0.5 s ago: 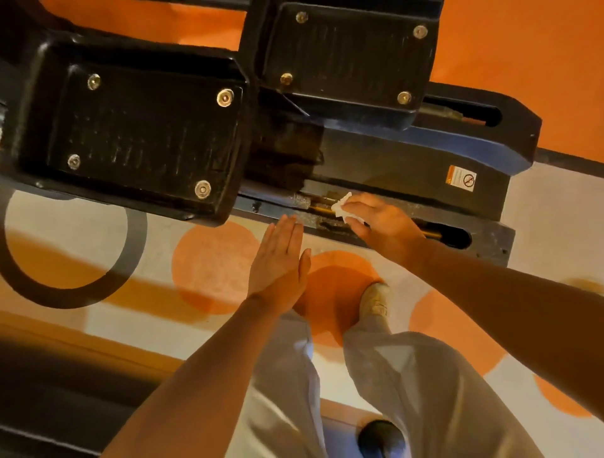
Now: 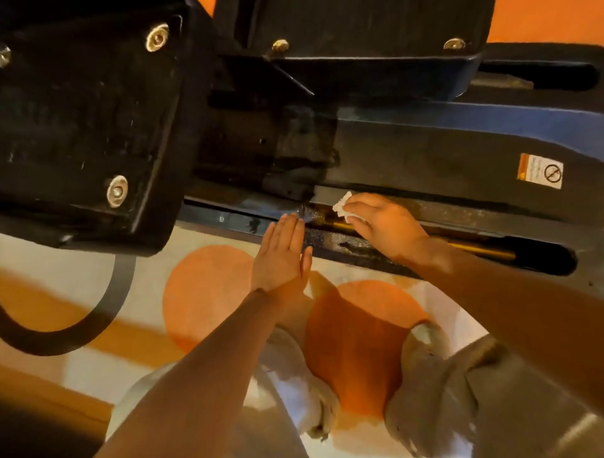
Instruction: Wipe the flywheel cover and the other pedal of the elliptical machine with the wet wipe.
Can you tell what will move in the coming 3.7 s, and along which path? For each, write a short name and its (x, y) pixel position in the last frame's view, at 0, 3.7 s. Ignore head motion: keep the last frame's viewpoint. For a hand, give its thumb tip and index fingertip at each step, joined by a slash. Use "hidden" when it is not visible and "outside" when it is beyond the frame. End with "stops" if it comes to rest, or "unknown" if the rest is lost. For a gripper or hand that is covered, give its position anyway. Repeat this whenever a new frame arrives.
white wet wipe: (343, 205) (267, 154)
left hand: (309, 245)/(298, 218) (253, 204)/(238, 183)
right hand: (353, 223)/(346, 210) (277, 163)/(262, 157)

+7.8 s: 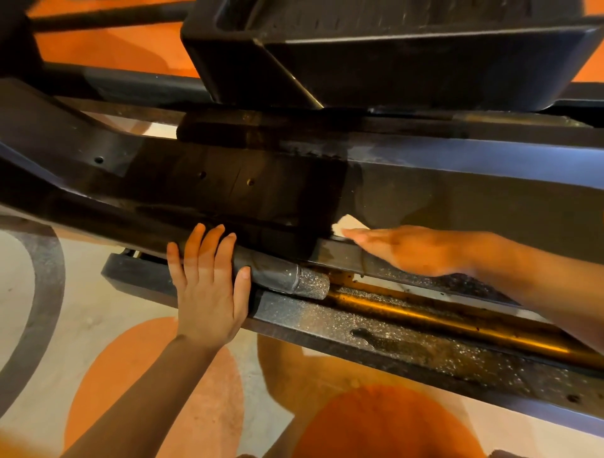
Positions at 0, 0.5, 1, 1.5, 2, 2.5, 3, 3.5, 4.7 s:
white wet wipe: (348, 227) (362, 227) (404, 255) (343, 237) (455, 252) (380, 247) (487, 260) outside (593, 282)
left hand: (241, 259)/(227, 234) (278, 273)/(273, 245) (286, 280)/(282, 250) (284, 281)/(280, 250) (286, 280)/(282, 252) (286, 280)/(282, 252) (337, 285)/(336, 254) (419, 303)/(417, 257) (428, 307)/(417, 258)
right hand: (357, 241)/(340, 234) (355, 252)/(347, 224) (407, 260)/(396, 220) (394, 302)/(359, 250) (424, 314)/(459, 272) (376, 315)/(387, 251) (472, 314)/(481, 261) (564, 347)/(590, 294) (557, 344)/(558, 282)

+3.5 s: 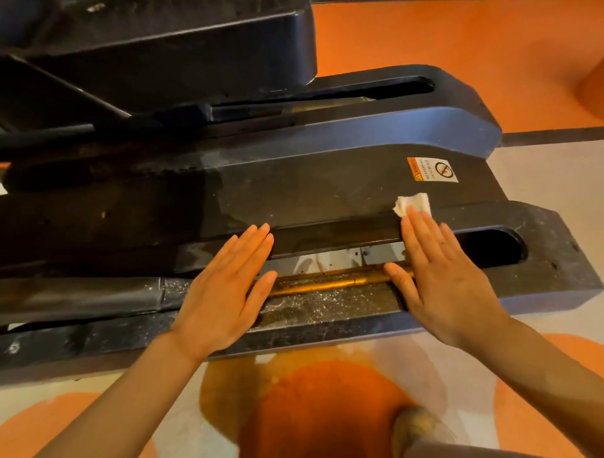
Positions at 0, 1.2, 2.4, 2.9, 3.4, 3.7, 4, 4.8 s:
white wet wipe: (412, 205) (391, 205) (498, 237) (548, 248) (561, 264) (462, 269) (564, 269) (401, 276)
left hand: (275, 270)/(272, 232) (284, 270)/(271, 233) (344, 280)/(335, 232) (343, 280)/(335, 233) (338, 281)/(331, 235) (339, 281)/(332, 236) (337, 281)/(331, 235) (334, 281)/(332, 235)
right hand: (386, 261)/(401, 218) (380, 260)/(378, 216) (505, 228)/(491, 191) (553, 289)/(536, 254) (509, 292)/(515, 255) (425, 320)/(424, 275) (491, 288)/(512, 247) (361, 333)/(367, 280)

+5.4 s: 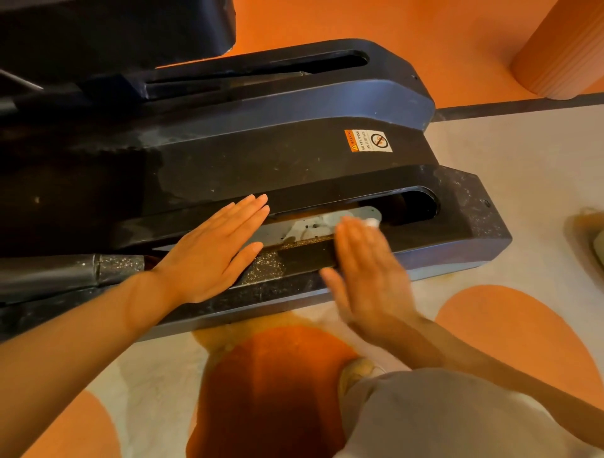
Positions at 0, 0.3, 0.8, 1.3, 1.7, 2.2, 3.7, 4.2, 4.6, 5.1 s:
white wet wipe: (370, 224) (297, 243) (265, 257) (235, 271) (261, 265) (218, 280) (231, 282) (328, 264) (221, 268) (224, 281)
left hand: (262, 244)/(267, 202) (249, 244)/(258, 206) (138, 330)/(129, 284) (46, 352)/(16, 322) (42, 358)/(4, 333) (44, 358)/(3, 334) (60, 347)/outside stops
right hand: (321, 266)/(340, 229) (284, 292)/(270, 250) (231, 299)/(244, 244) (238, 304)/(235, 251) (255, 298)/(264, 247) (231, 318)/(218, 263) (237, 330)/(215, 290) (305, 311)/(306, 263) (210, 337)/(202, 280) (223, 291)/(232, 257)

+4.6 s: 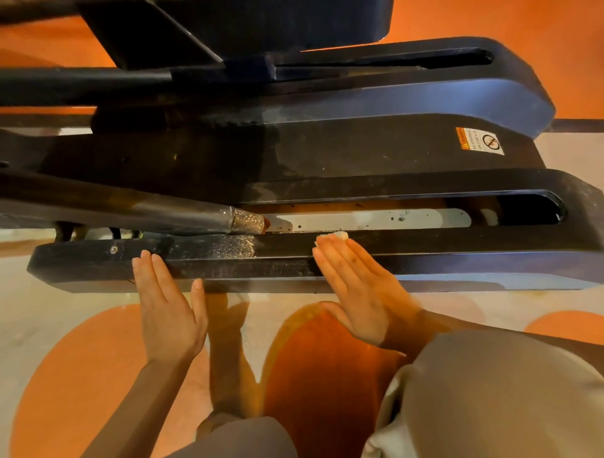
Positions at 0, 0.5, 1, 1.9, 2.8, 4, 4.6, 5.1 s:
white wet wipe: (335, 237) (335, 249) (367, 249) (278, 244) (161, 267) (154, 245) (141, 262) (255, 259)
left hand: (194, 279)/(152, 257) (195, 278)/(153, 257) (194, 278)/(152, 257) (189, 274)/(151, 257) (169, 280)/(149, 253) (105, 287)/(95, 256) (121, 282)/(95, 258) (137, 273)/(94, 256)
right hand: (317, 297)/(316, 245) (338, 257)/(342, 230) (365, 253)/(371, 229) (296, 272)/(267, 240) (175, 275)/(144, 245) (183, 283)/(141, 254) (177, 310)/(131, 279) (265, 288)/(243, 259)

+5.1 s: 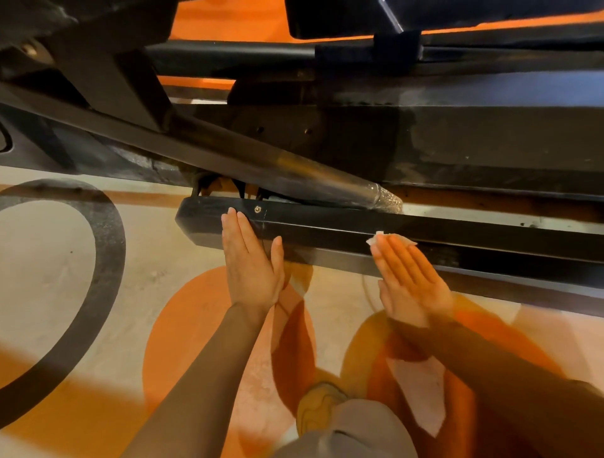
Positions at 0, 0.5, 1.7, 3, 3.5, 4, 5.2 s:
white wet wipe: (387, 240) (337, 232) (396, 169) hidden (390, 189) (352, 168) (324, 170)
left hand: (272, 235)/(238, 213) (285, 237)/(242, 213) (310, 244)/(286, 213) (310, 243)/(286, 212) (314, 244)/(289, 210) (310, 245)/(285, 214) (321, 245)/(307, 212)
right hand: (389, 271)/(379, 238) (333, 274)/(322, 234) (402, 196)/(399, 160) (339, 212)/(371, 178) (349, 212)/(390, 186) (336, 213)/(359, 168) (332, 205)/(314, 159)

